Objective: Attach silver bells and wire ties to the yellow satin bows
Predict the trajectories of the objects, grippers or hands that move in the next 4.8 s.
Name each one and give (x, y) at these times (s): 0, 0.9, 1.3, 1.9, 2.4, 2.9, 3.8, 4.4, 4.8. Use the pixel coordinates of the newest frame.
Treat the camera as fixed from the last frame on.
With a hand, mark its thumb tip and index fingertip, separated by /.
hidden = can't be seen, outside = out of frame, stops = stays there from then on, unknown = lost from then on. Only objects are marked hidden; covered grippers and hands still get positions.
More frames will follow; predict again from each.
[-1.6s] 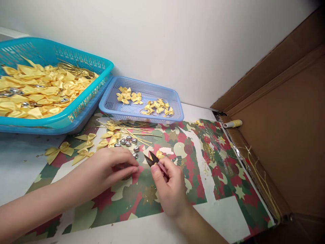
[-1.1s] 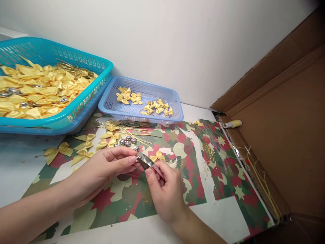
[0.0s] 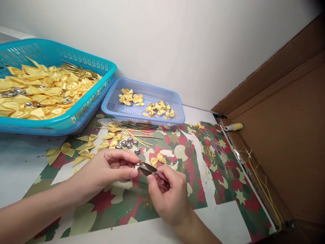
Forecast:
pink-handled thread snips: (154, 174) (167, 170) (163, 172) (162, 173) (170, 169) (173, 163) (153, 172) (153, 175) (154, 173)
small silver bell: (137, 166) (138, 169) (139, 180) (140, 183) (134, 178) (114, 163) hidden hidden hidden
small silver bell: (129, 158) (129, 158) (129, 158) (129, 158) (129, 158) (129, 158) (137, 159) (138, 165) (136, 158)
left hand: (139, 171)/(136, 164) (143, 175)/(140, 169) (141, 182)/(142, 183) (140, 181)/(142, 186) (136, 178)/(135, 182) (127, 161)/(127, 158) (138, 156)/(142, 153) (140, 169)/(141, 162) (138, 162)/(138, 154)
right hand: (151, 178)/(161, 188) (148, 178)/(164, 183) (146, 181)/(147, 180) (147, 182)/(146, 179) (153, 174)/(157, 177) (162, 165)/(167, 176) (144, 178)/(152, 181) (143, 182)/(153, 184) (145, 178)/(155, 182)

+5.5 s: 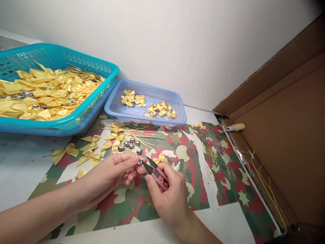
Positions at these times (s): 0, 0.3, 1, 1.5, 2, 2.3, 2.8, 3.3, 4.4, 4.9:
pink-handled thread snips: (156, 173) (156, 173) (157, 172) (155, 173) (168, 190) (151, 201) (168, 188) (158, 198) (151, 218) (153, 209)
small silver bell: (140, 162) (140, 162) (142, 161) (142, 163) (144, 170) (144, 176) (145, 173) (143, 178) stops
left hand: (142, 157)/(142, 170) (142, 158)/(143, 170) (143, 159)/(145, 168) (144, 162)/(146, 164) (146, 173)/(150, 169) (147, 179)/(154, 176) (146, 177)/(153, 171) (147, 182)/(150, 180) (145, 182)/(147, 186) (143, 179)/(150, 186)
right hand: (148, 176)/(155, 181) (149, 176)/(154, 181) (149, 176)/(155, 181) (148, 177)/(155, 183) (152, 178)/(164, 193) (156, 182)/(153, 197) (159, 178)/(159, 188) (154, 182)/(155, 196) (152, 186)/(151, 206) (153, 186)/(151, 201)

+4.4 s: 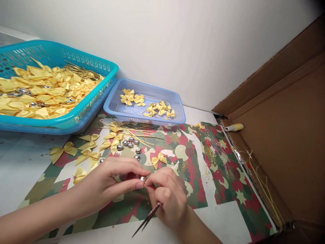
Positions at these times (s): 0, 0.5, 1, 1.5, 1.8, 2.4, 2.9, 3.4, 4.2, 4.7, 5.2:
pink-handled thread snips: (149, 217) (151, 207) (150, 211) (150, 202) (164, 191) (166, 167) (155, 166) (152, 169) (153, 171) (170, 180) (165, 172)
small silver bell: (143, 179) (144, 177) (144, 178) (144, 177) (132, 165) hidden hidden hidden hidden hidden hidden
small silver bell: (137, 157) (137, 157) (137, 157) (137, 157) (137, 158) (136, 158) (142, 161) (141, 161) (140, 163) (139, 165) (141, 170)
left hand: (143, 181)/(145, 185) (141, 178)/(148, 185) (142, 178)/(144, 189) (143, 178)/(144, 191) (133, 168)/(137, 177) (136, 161)/(137, 159) (141, 163)/(144, 160) (143, 168)/(146, 161) (143, 171)/(143, 167) (141, 174)/(143, 162) (143, 177)/(147, 170)
right hand: (151, 185)/(150, 205) (152, 185)/(150, 200) (149, 186)/(149, 201) (151, 185)/(146, 197) (156, 179)/(159, 191) (156, 169)/(165, 176) (152, 172)/(159, 179) (150, 175)/(155, 182) (148, 176)/(158, 184) (147, 178)/(166, 186) (149, 180)/(163, 184)

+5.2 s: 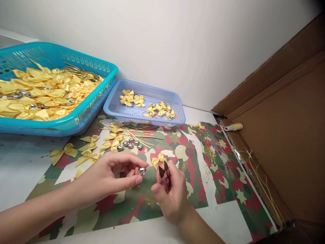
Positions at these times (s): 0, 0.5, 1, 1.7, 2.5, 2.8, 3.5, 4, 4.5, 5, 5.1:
pink-handled thread snips: (165, 172) (156, 174) (154, 175) (156, 175) (155, 188) (146, 188) (155, 194) (157, 185) (161, 176) (156, 168) (156, 168)
small silver bell: (142, 171) (140, 167) (139, 169) (142, 170) (144, 176) (143, 177) (142, 173) (125, 161) hidden hidden hidden
small silver bell: (140, 146) (140, 146) (140, 146) (140, 146) (140, 146) (140, 146) (140, 146) (140, 146) (140, 152) (141, 158) (141, 158)
left hand: (143, 177)/(148, 171) (142, 172)/(144, 166) (142, 176)/(144, 171) (140, 173)/(146, 170) (145, 179)/(150, 178) (143, 180)/(148, 181) (142, 176)/(147, 174) (132, 161)/(134, 159) (134, 159)/(139, 160) (139, 157)/(141, 151) (140, 158)/(142, 151)
right hand: (149, 181)/(164, 185) (151, 178)/(160, 187) (149, 179)/(159, 190) (147, 176)/(165, 184) (155, 179)/(146, 185) (151, 179)/(148, 186) (151, 182)/(149, 189) (152, 179)/(156, 190) (153, 177)/(159, 179) (151, 171)/(154, 174) (150, 172)/(154, 175)

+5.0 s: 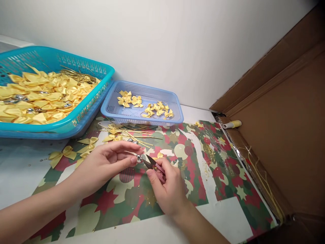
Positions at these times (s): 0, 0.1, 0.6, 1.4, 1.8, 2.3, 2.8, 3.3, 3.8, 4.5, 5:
pink-handled thread snips: (155, 167) (155, 168) (155, 169) (153, 171) (165, 169) (158, 189) (148, 189) (158, 187) (150, 197) (157, 185) (157, 184)
small silver bell: (139, 158) (140, 158) (139, 160) (140, 166) (138, 166) (142, 175) (140, 180) (139, 179) (140, 182) (127, 157) (127, 157)
left hand: (137, 157)/(140, 151) (138, 158)/(140, 151) (140, 162)/(140, 155) (142, 168)/(140, 156) (142, 171)/(138, 155) (143, 178)/(144, 157) (142, 181)/(150, 166) (140, 181)/(147, 162) (142, 185)/(149, 166) (120, 151)/(119, 152) (122, 152)/(119, 152)
right hand: (150, 171)/(153, 174) (149, 171)/(154, 174) (149, 172)/(154, 175) (149, 175)/(152, 177) (148, 176)/(164, 178) (148, 180)/(145, 184) (151, 180)/(144, 186) (151, 181)/(146, 187) (151, 183)/(143, 191) (147, 180)/(148, 186) (146, 179)/(148, 185)

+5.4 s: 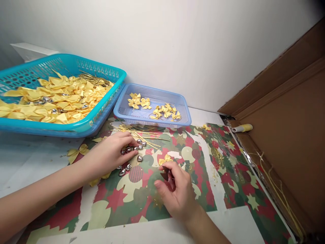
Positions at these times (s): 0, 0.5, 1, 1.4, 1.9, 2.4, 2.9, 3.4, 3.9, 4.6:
pink-handled thread snips: (169, 177) (159, 169) (158, 172) (164, 175) (164, 189) (161, 188) (166, 194) (160, 191) (166, 199) (170, 180)
small silver bell: (129, 149) (149, 163) (148, 168) (147, 166) (152, 174) (152, 175) (153, 175) (154, 177) (153, 176) (152, 170)
left hand: (140, 150)/(136, 151) (149, 166)/(150, 161) (147, 176)/(150, 169) (146, 173)/(149, 166) (150, 178)/(156, 176) (152, 179)/(156, 178) (152, 179)/(156, 175) (153, 179)/(159, 179) (152, 179)/(155, 177) (150, 173)/(154, 170)
right hand: (159, 178)/(158, 174) (156, 175)/(154, 164) (155, 178)/(153, 169) (152, 178)/(156, 172) (157, 180)/(154, 183) (164, 180)/(154, 184) (161, 180)/(155, 183) (166, 181)/(155, 185) (160, 182)/(154, 184) (161, 183)/(161, 175)

